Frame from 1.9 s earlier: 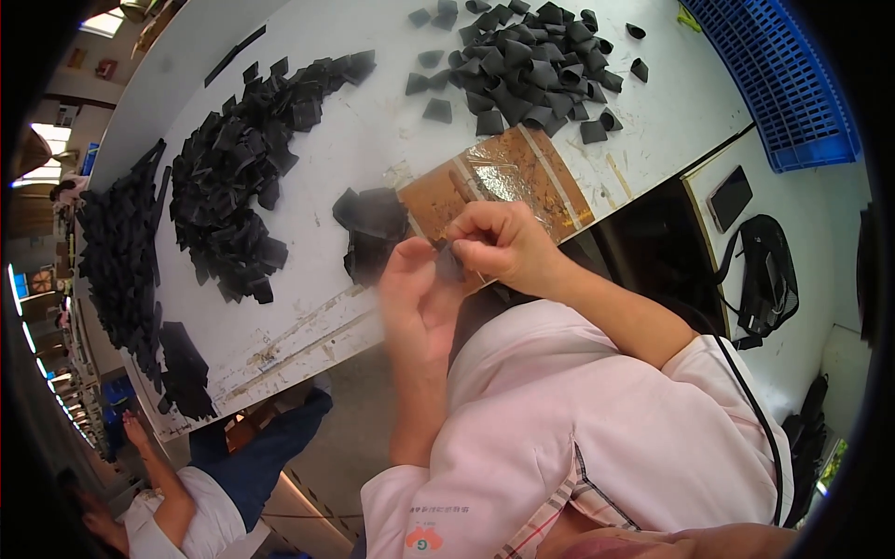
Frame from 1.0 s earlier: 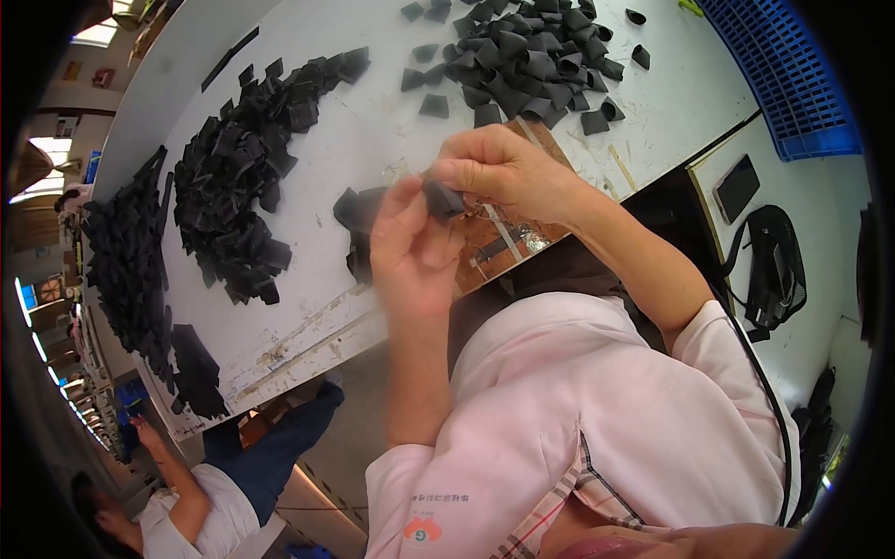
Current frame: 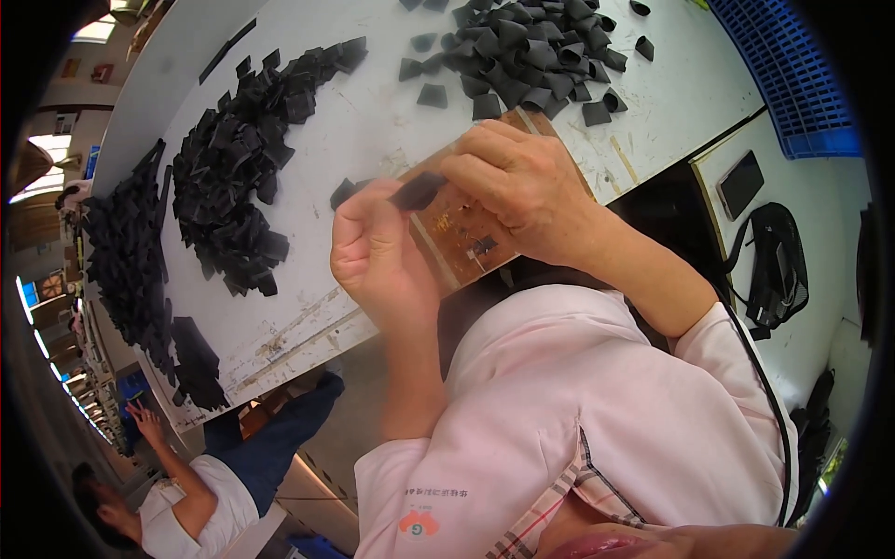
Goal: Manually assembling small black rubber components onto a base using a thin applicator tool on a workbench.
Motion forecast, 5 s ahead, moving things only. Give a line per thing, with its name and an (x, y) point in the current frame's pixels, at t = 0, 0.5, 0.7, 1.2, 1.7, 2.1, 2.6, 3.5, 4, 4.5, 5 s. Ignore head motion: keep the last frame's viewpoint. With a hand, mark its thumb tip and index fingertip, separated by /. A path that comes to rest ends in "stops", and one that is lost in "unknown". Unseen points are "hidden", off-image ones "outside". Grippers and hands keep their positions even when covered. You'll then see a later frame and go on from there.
small black fabric sleeve: hidden hidden hidden hidden (423, 246) (433, 237) (436, 232) (444, 199) (432, 191) stops
left hand: (380, 206)/(379, 187) (358, 212)/(345, 206) (366, 216)/(342, 209) (342, 226)/(341, 229) (376, 252)/(391, 242) (426, 264)/(422, 249) (433, 250)/(427, 248) (407, 190)/(418, 171) (403, 188)/(394, 173) (397, 204)/(388, 183) (424, 188)/(420, 181)
right hand: (456, 193)/(464, 184) (514, 62)/(492, 73) (497, 168)/(492, 185) (452, 244)/(462, 250) (422, 254)/(419, 258) (437, 235)/(436, 246) (451, 250)/(448, 242) (433, 163)/(458, 192) (447, 213)/(439, 170) (462, 186)/(461, 176) (455, 192)/(449, 176)

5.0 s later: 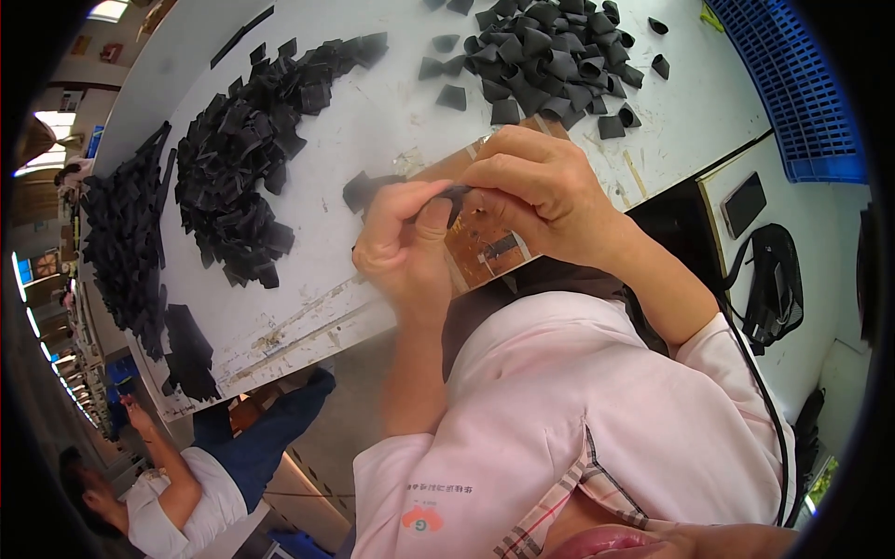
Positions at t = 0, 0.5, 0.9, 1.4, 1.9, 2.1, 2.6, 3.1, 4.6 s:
small black fabric sleeve: (453, 198) (488, 142) hidden hidden hidden hidden hidden hidden hidden
small black fabric sleeve: hidden hidden hidden (437, 229) (448, 244) (444, 230) (466, 243) (454, 204) (467, 184)
left hand: (450, 191)/(446, 183) (414, 195)/(405, 191) (372, 209)/(367, 214) (400, 232)/(405, 229) (429, 258)/(427, 246) (439, 256)/(432, 251) (451, 252)/(441, 232) (422, 209)/(427, 173) (460, 183)/(453, 171)
right hand: (480, 197)/(475, 181) (511, 145)/(504, 141) (489, 239)/(489, 248) (424, 226)/(427, 223) (445, 233)/(444, 240) (462, 242)/(471, 228) (480, 234)/(481, 230) (460, 160)/(485, 191) (486, 195)/(485, 180)

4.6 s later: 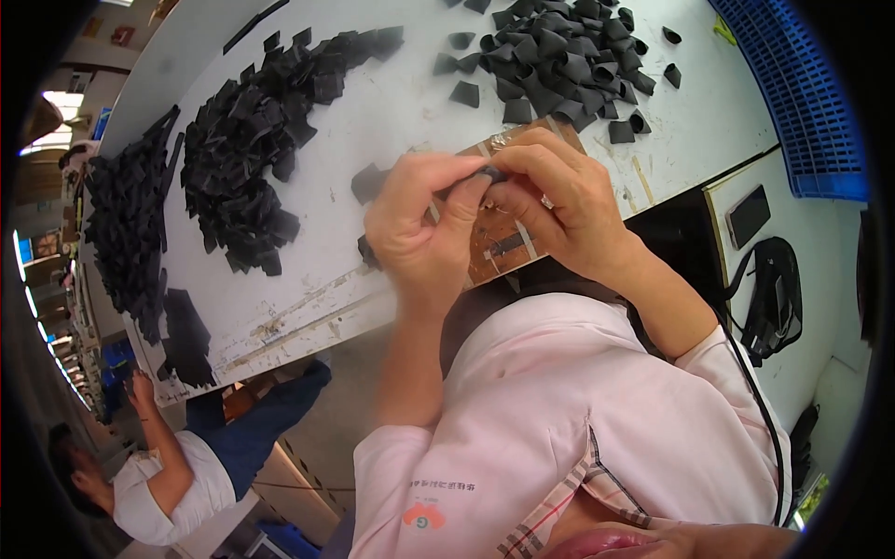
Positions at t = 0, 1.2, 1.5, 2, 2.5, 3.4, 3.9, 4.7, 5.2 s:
small black fabric sleeve: hidden (500, 242) (535, 225) (512, 228) (498, 217) (486, 190) (470, 185) (456, 184) (489, 166)
left hand: (478, 175)/(472, 162) (477, 244)/(505, 236) (478, 226)/(497, 214) (500, 228)/(502, 224) (482, 216)/(475, 206) (453, 188)/(450, 157) (446, 170)/(450, 168) (420, 193)/(426, 184) (474, 177)/(464, 167)
right hand: (502, 189)/(504, 173) (508, 230)/(499, 229) (537, 195)/(533, 208) (514, 222)/(520, 217) (514, 208)/(517, 206) (493, 164)/(499, 184) (484, 206)/(488, 167) (484, 187)/(497, 169) (492, 177)/(495, 163)

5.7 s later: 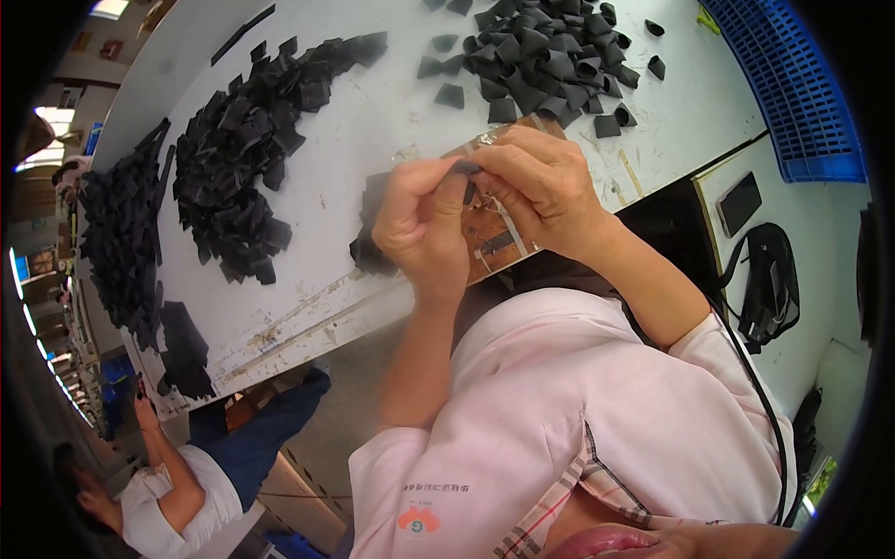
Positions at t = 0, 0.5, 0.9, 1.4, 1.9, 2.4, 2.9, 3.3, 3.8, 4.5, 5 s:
small black fabric sleeve: hidden hidden hidden (466, 254) (471, 249) (448, 230) (478, 236) (470, 190) (477, 177) (435, 174) (447, 181)
left hand: (459, 172)/(456, 172) (367, 249)/(344, 241) (362, 249)/(353, 249) (423, 258)/(431, 242) (453, 253)/(454, 249) (441, 242)/(438, 236) (458, 231)/(452, 223) (432, 181)/(446, 167) (463, 174)/(458, 149) (399, 174)/(404, 159) (416, 182)/(416, 173)
right hand: (480, 179)/(487, 169) (523, 148)/(511, 158) (457, 260)/(464, 258) (450, 221)/(452, 223) (457, 236)/(460, 218) (464, 236)/(458, 229) (490, 207)/(503, 233) (469, 148)/(476, 185) (472, 205)/(486, 157) (476, 191)/(475, 164) (473, 188)/(463, 165)

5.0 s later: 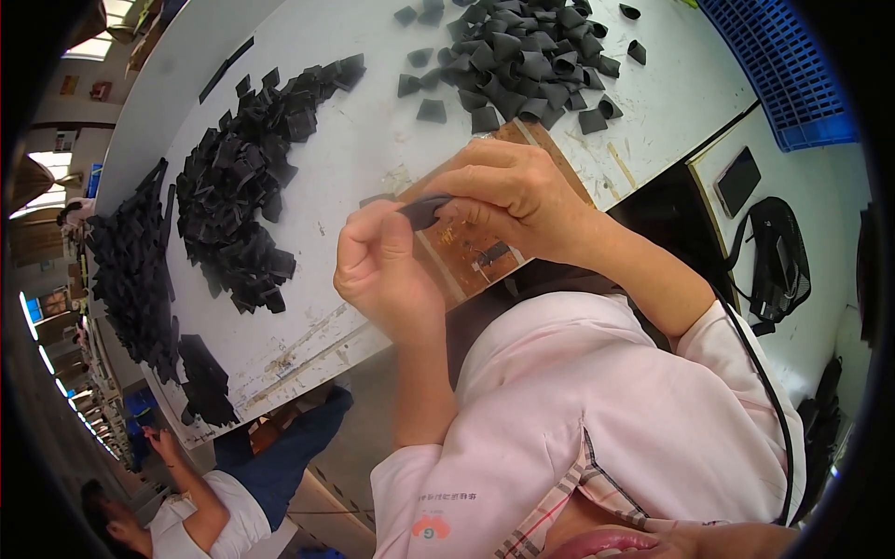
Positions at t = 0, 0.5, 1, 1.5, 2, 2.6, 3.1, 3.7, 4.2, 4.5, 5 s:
small black fabric sleeve: (424, 211) (425, 210) (438, 194) (471, 210) (478, 246) (501, 186) hidden hidden hidden hidden hidden
left hand: (393, 217)/(393, 207) (411, 213)/(412, 202) (440, 208)/(448, 206) (475, 239)/(460, 226) (459, 256)/(446, 250) (436, 272)/(429, 264) (360, 279)/(352, 278) (441, 276)/(435, 268) (452, 267)/(453, 268) (467, 264)/(463, 269) (470, 277)/(460, 253)
right hand: (450, 214)/(436, 193) (456, 205)/(451, 195) (465, 188)/(469, 183) (500, 223)/(488, 239) (483, 229)/(478, 229) (514, 157)/(513, 161) (476, 264)/(480, 261) (465, 269)/(480, 264) (474, 276)/(476, 256) (475, 263)/(472, 254) (484, 246)/(484, 249)

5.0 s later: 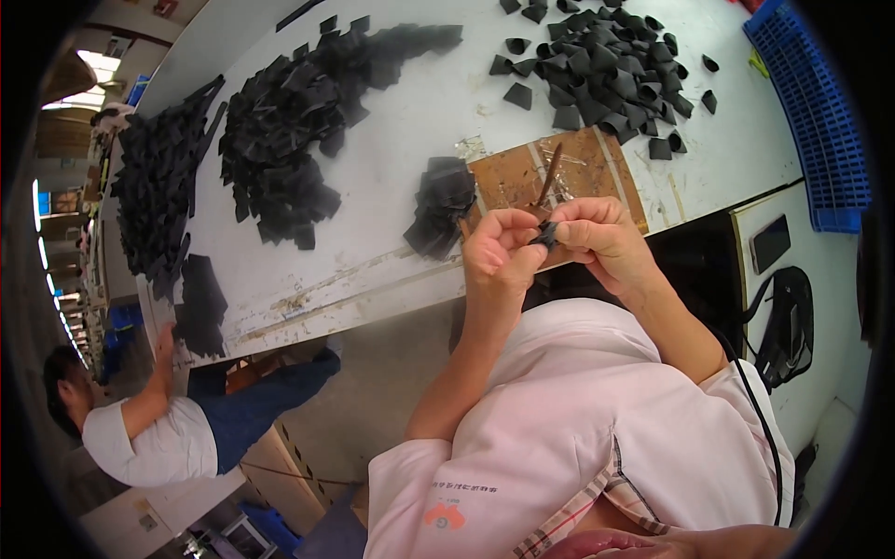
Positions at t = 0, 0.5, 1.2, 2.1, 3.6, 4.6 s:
small black fabric sleeve: (545, 233) (573, 200) (546, 173) (551, 174) hidden hidden
left hand: (540, 250)/(536, 224) (543, 205)/(553, 198) (511, 165)/(522, 144) (538, 167)/(540, 146) (411, 245)/(390, 234) (474, 241)/(480, 231)
right hand: (559, 225)/(556, 229) (594, 167)/(589, 198) (560, 139)/(561, 175) (565, 196)/(574, 147) (623, 101)/(605, 118) (503, 250)/(510, 249)

